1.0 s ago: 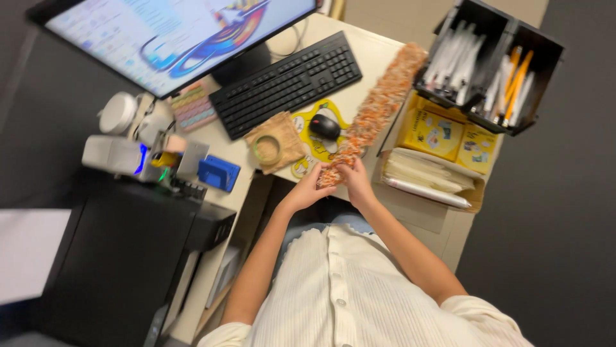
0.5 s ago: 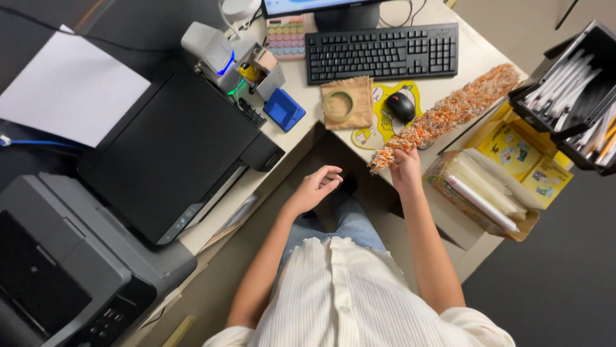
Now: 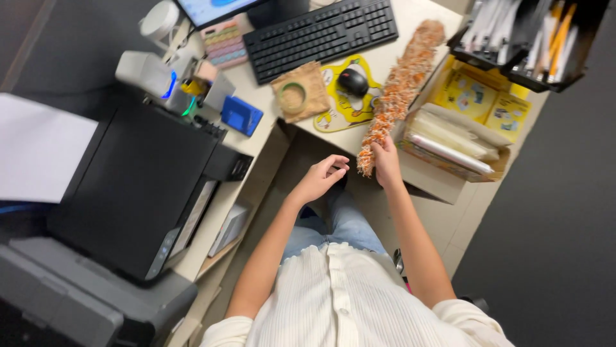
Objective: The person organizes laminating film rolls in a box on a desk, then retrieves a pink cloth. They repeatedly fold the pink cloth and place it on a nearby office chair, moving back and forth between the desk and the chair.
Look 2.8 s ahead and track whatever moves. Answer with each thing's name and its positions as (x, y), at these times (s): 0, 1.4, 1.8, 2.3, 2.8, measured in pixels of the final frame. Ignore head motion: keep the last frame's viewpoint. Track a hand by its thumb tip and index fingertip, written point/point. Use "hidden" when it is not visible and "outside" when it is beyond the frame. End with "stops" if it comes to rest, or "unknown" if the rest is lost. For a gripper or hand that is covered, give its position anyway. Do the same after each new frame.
orange and white fluffy duster: (401, 90) (317, 48) (187, 138) (108, 223) (108, 189)
left hand: (343, 172)/(346, 162) (340, 95)/(315, 73) (235, 163)/(206, 157) (155, 232)/(123, 238) (138, 250)/(112, 259)
right hand: (372, 142)/(373, 133) (358, 119)/(352, 112) (264, 170)/(255, 161) (187, 207)/(177, 201) (169, 232)/(160, 223)

